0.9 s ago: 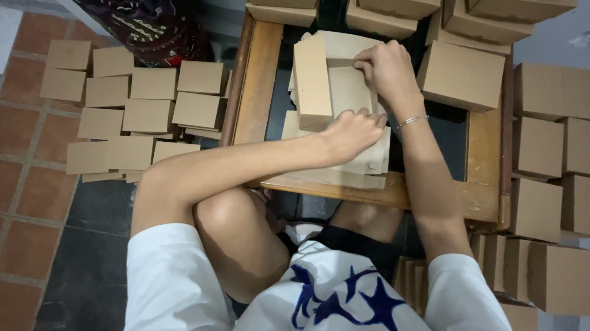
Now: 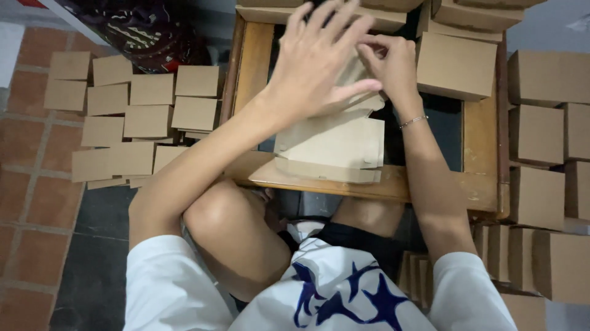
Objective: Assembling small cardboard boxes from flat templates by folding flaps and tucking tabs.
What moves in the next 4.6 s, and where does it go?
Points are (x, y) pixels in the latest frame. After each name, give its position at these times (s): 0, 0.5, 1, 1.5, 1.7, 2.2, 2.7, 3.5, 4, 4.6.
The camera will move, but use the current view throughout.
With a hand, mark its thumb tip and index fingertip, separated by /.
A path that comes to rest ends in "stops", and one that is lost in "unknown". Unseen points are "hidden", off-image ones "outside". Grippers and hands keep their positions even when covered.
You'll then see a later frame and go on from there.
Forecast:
small brown cardboard box: (355, 72) (335, 68) (349, 68) (347, 57) (352, 63) (353, 67) (352, 65) (341, 73) (342, 73) (351, 69)
left hand: (380, 82)/(369, 18) (317, 115)/(322, 24) (355, 80)/(338, 26) (341, 52)/(329, 18) (352, 70)/(343, 30) (353, 74)/(352, 48) (357, 80)/(354, 53) (315, 36)/(321, 26) (316, 39)/(320, 28) (328, 34)/(321, 23)
right hand: (362, 51)/(365, 40) (371, 56)/(369, 47) (383, 32)/(372, 37) (403, 47)/outside (401, 64)/(369, 5) (382, 70)/(365, 6) (380, 83)/(374, 3) (363, 100)/(359, 7) (365, 98)/(357, 10) (410, 32)/(360, 11)

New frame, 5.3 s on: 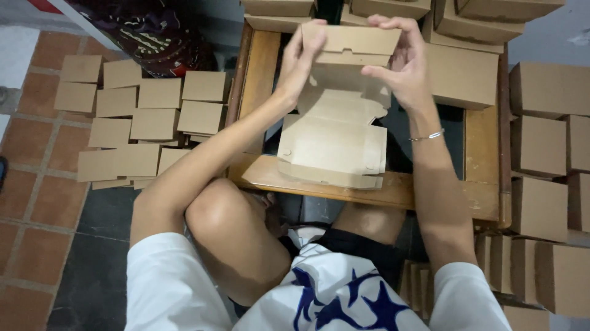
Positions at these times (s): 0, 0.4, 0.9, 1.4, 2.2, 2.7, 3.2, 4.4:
small brown cardboard box: (350, 45) (349, 76) (352, 76) (350, 72) (321, 88) (328, 106) (330, 101) (323, 68)
left hand: (320, 40)/(328, 28) (336, 107)/(335, 55) (331, 110)/(313, 32) (333, 112)/(310, 30) (335, 120)/(280, 47) (332, 125)/(322, 72) (333, 126)/(338, 103) (317, 100)/(325, 67)
right hand: (360, 75)/(382, 29) (360, 104)/(354, 79) (322, 106)/(317, 78) (326, 79)/(330, 44) (341, 99)/(333, 48) (338, 109)/(324, 58) (342, 122)/(331, 49) (333, 105)/(360, 35)

